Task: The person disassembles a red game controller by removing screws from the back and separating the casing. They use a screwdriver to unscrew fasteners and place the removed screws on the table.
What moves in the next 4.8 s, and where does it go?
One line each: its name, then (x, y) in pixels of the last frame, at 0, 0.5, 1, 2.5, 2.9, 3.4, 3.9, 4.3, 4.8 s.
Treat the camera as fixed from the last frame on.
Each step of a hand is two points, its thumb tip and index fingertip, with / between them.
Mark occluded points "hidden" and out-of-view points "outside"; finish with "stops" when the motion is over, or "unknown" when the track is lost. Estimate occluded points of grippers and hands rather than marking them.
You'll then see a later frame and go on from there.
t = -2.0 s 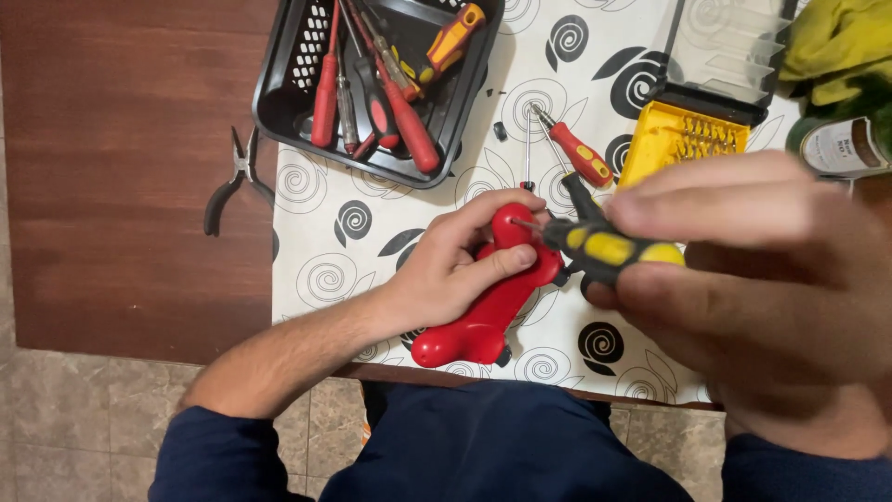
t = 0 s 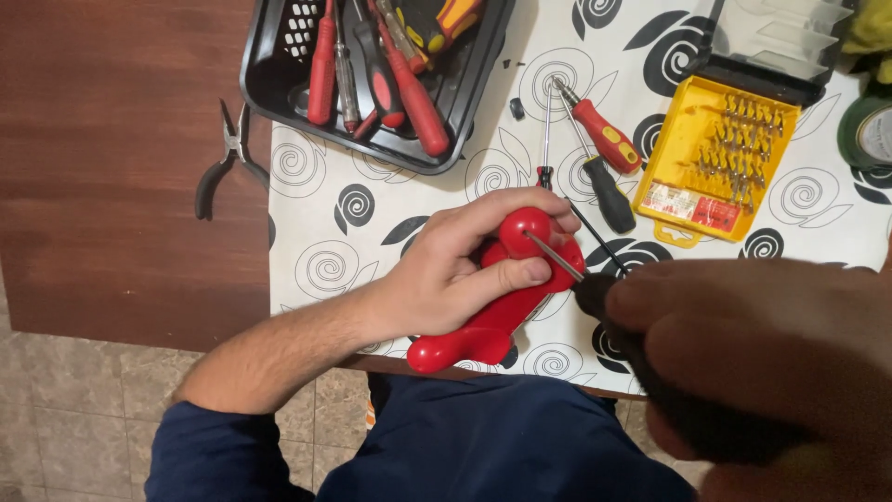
red game controller: (495, 297) (495, 290) (481, 270) (476, 285) (480, 280) (456, 300) (457, 272) (474, 254) (488, 261)
black and yellow screwdriver: hidden (624, 266) (577, 269) (651, 260) (636, 244) (589, 239) (618, 269) (687, 254) (676, 274)
left hand: (544, 268)/(561, 206) (536, 246)/(548, 195) (519, 224)/(525, 172) (525, 250)/(544, 192) (529, 245)/(543, 201) (512, 234)/(516, 181) (535, 253)/(523, 221) (550, 222)/(543, 202) (594, 216)/(556, 221)

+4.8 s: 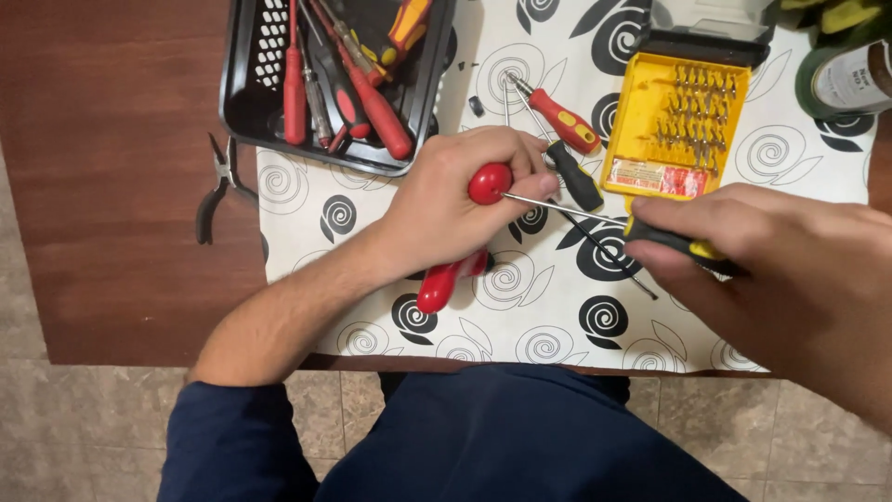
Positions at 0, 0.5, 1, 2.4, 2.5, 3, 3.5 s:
red game controller: (463, 240) (473, 250) (474, 247) (480, 255) stops
black and yellow screwdriver: (641, 230) (626, 238) (615, 238) (621, 199) (625, 207) (598, 199) (592, 214)
left hand: (554, 184)/(522, 194) (558, 203)/(535, 206) (555, 200)/(532, 206) (546, 174)/(521, 192) (548, 169)/(520, 191) (547, 169)/(515, 194) (540, 178)/(519, 196)
right hand: (636, 251)/(646, 201) (633, 258)/(633, 218) (621, 262)/(621, 218) (582, 229)/(678, 186) (635, 201)/(635, 177) (610, 211)/(627, 195) (571, 249)/(551, 178)

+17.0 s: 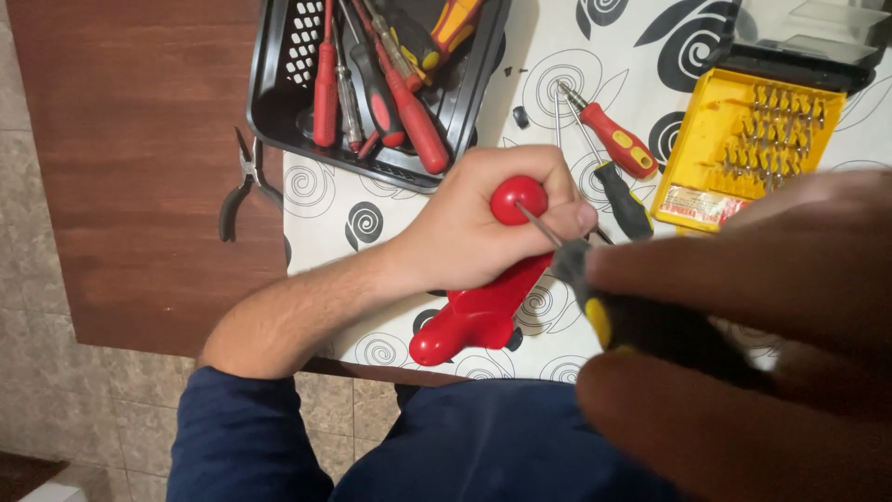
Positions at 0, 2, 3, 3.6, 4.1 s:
red game controller: (488, 279) (459, 316) (502, 290) (547, 265) (562, 251)
black and yellow screwdriver: hidden (755, 205) (385, 76) stops
left hand: (592, 216)/(554, 229) (588, 288)/(538, 295) (578, 272)/(550, 252) (597, 263)/(584, 197) (572, 313)/(582, 177)

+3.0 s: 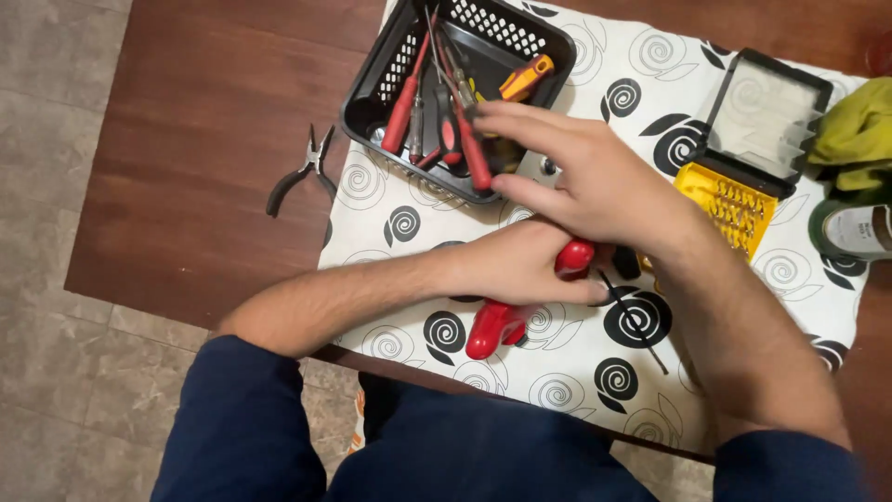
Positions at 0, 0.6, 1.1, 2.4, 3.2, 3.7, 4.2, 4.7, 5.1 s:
red game controller: (527, 298) (571, 281) (585, 270) (612, 289) (606, 241) (608, 238) (593, 217) (580, 235) (595, 274)
left hand: (594, 291)/(572, 273) (622, 274)/(623, 219) (593, 316)/(617, 210) (588, 308)/(617, 283) (603, 326)/(626, 255) (599, 323)/(621, 259) (590, 291)/(606, 220) (570, 266)/(574, 189) (583, 316)/(599, 229)
right hand: (503, 180)/(485, 123) (564, 294)/(588, 226) (567, 287)/(596, 256) (627, 314)/(631, 240) (586, 307)/(613, 263) (602, 296)/(624, 265) (579, 311)/(595, 261) (573, 333)/(607, 258) (595, 319)/(625, 275)

